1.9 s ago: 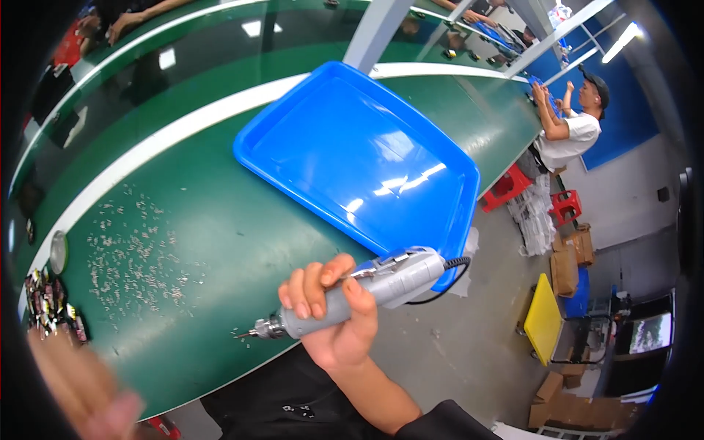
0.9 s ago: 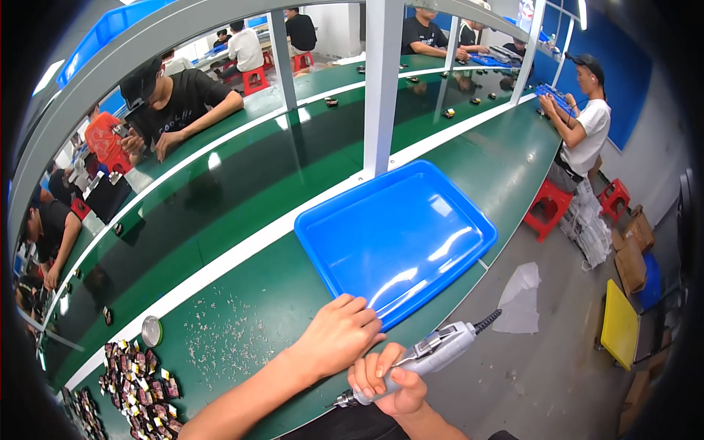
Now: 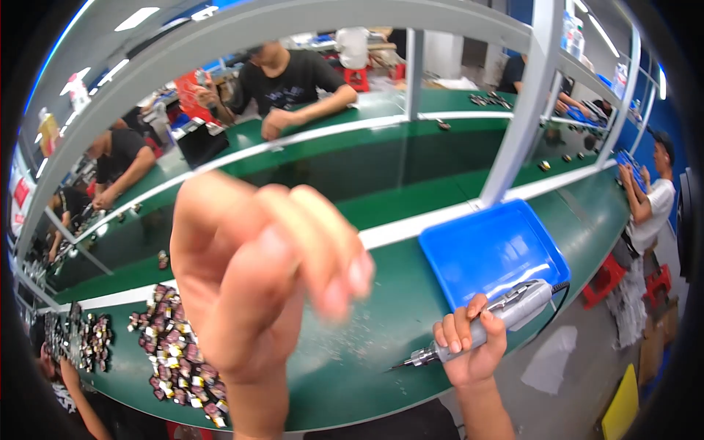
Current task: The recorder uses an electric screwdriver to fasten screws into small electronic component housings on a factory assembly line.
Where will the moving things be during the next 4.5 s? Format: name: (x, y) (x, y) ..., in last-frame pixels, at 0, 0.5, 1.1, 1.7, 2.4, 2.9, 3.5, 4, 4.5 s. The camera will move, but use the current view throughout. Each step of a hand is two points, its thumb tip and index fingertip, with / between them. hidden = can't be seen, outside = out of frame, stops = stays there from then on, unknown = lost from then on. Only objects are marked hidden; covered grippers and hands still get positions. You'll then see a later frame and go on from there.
gray electric screwdriver: (486, 323) (451, 294) (482, 272) (474, 283) (466, 294) (461, 292) (464, 291) (486, 317) (492, 314)
right hand: (491, 314)/(476, 316) (440, 279)/(436, 284) (460, 274)/(458, 279) (470, 265)/(465, 273) (472, 270)/(468, 283) (467, 270)/(454, 284) (474, 270)/(463, 282) (515, 282)/(502, 288) (524, 284)/(510, 287)

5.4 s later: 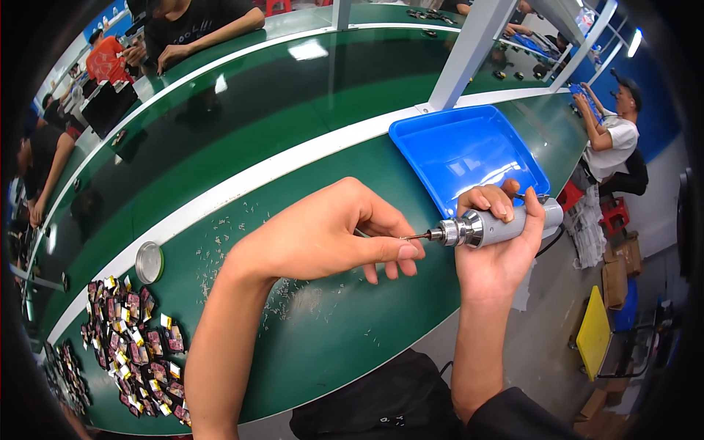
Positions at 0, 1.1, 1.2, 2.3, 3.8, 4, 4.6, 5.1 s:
gray electric screwdriver: (495, 223) (504, 221) (504, 221) (491, 238) (536, 245) (538, 250) (498, 249) (461, 247)
left hand: (413, 255)/(417, 255) (417, 250)/(423, 250) (417, 250)/(423, 249) (310, 245)/(289, 243) (415, 260)/(415, 251) (416, 265)/(415, 257) (461, 341)/(466, 321) unknown
right hand: (535, 191)/(519, 192) (542, 190)/(527, 189) (542, 189)/(526, 189) (525, 206)/(512, 207) (556, 220)/(546, 216) (552, 222)/(542, 223) (508, 226)/(494, 226) (466, 224)/(452, 227)

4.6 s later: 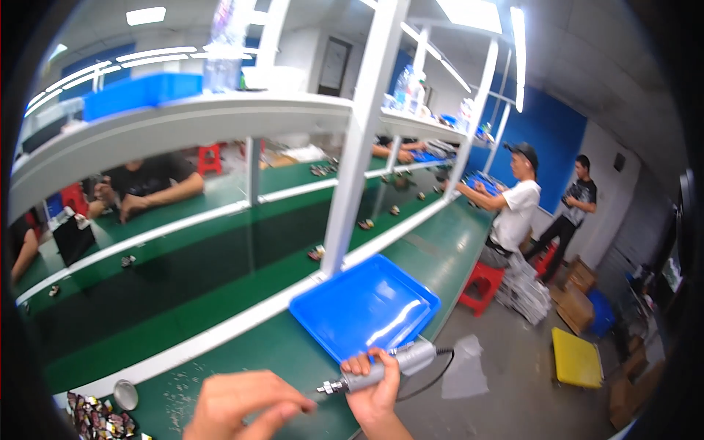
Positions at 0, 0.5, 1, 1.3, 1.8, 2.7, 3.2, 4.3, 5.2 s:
gray electric screwdriver: (380, 370) (356, 375) (359, 385) stops
right hand: (383, 353)/(372, 356) (355, 359)/(345, 363) (358, 368)/(350, 373) (352, 371)/(344, 375) (352, 369)/(342, 373) (352, 370)/(341, 374) (349, 370)/(339, 373) (352, 372)/(344, 376) unknown

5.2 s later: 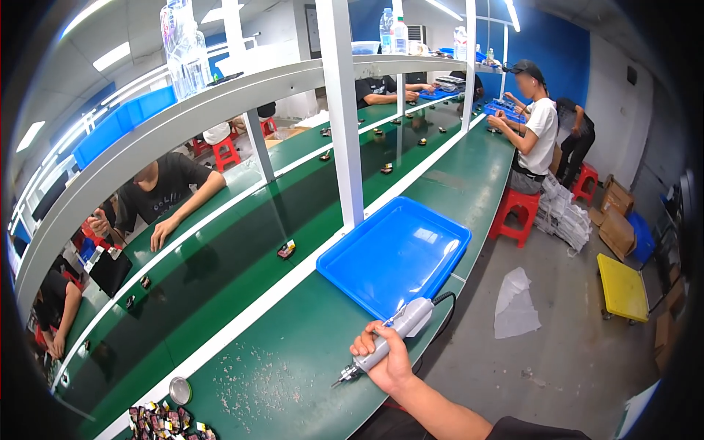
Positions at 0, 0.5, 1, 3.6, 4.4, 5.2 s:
small black and pink component housing with battery: (286, 250) (286, 250) (286, 250) (286, 250) (286, 250) (237, 294)

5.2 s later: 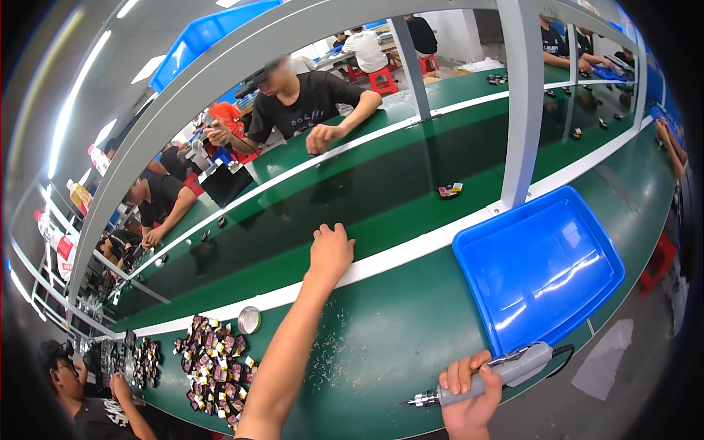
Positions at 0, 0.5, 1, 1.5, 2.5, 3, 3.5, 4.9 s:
gray electric screwdriver: (487, 376) (486, 375) (456, 422) outside (392, 418) (377, 408) (341, 415) (470, 399)
small black and pink component housing with battery: (330, 250) (331, 250) (349, 430) (364, 425) (364, 430) (363, 429) (363, 427) hidden
left hand: (352, 244)/(336, 234) (331, 262)/(330, 244) (335, 439)/(348, 421) (351, 436)/(355, 418) outside/(349, 427) (348, 437)/(350, 425) (350, 439)/(351, 427) (280, 356)/(280, 352)
right hand: (487, 364)/(476, 367) (487, 365)/(476, 365) (470, 411)/(457, 414) outside (401, 420)/(398, 413) (376, 407)/(382, 405) (329, 419)/(350, 420) (480, 384)/(472, 385)

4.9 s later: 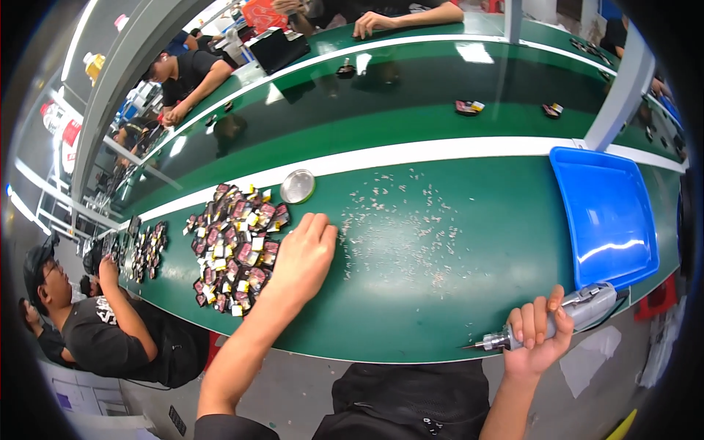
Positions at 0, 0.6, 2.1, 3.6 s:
gray electric screwdriver: (550, 321) (552, 327) (520, 385) (548, 330)
left hand: (326, 237)/(328, 232) (353, 290)/(348, 292) (413, 391)/(424, 397) (397, 120)/(396, 108)
right hand: (563, 306)/(555, 305) (567, 308)/(561, 308) (563, 372)/(554, 369) (547, 316)/(538, 318)

